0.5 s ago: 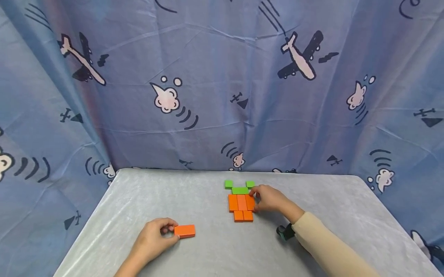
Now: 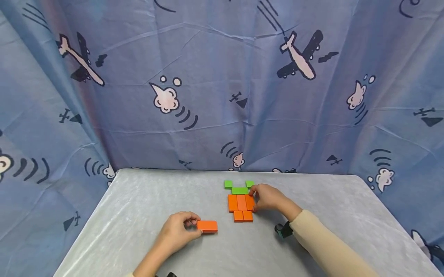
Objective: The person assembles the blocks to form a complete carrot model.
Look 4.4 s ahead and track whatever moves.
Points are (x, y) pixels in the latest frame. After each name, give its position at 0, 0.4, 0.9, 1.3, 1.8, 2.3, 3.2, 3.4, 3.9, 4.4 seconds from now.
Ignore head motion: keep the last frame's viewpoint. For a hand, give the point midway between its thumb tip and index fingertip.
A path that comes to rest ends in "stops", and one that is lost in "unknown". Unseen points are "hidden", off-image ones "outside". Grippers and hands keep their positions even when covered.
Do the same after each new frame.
orange rectangular block: (207, 226) (225, 221) (244, 226) stops
left hand: (209, 226) (227, 221) (245, 225) stops
right hand: (258, 203) (259, 204) (259, 203) (259, 203) (259, 203) (260, 202) (297, 222) (306, 231) (316, 247) (316, 247)

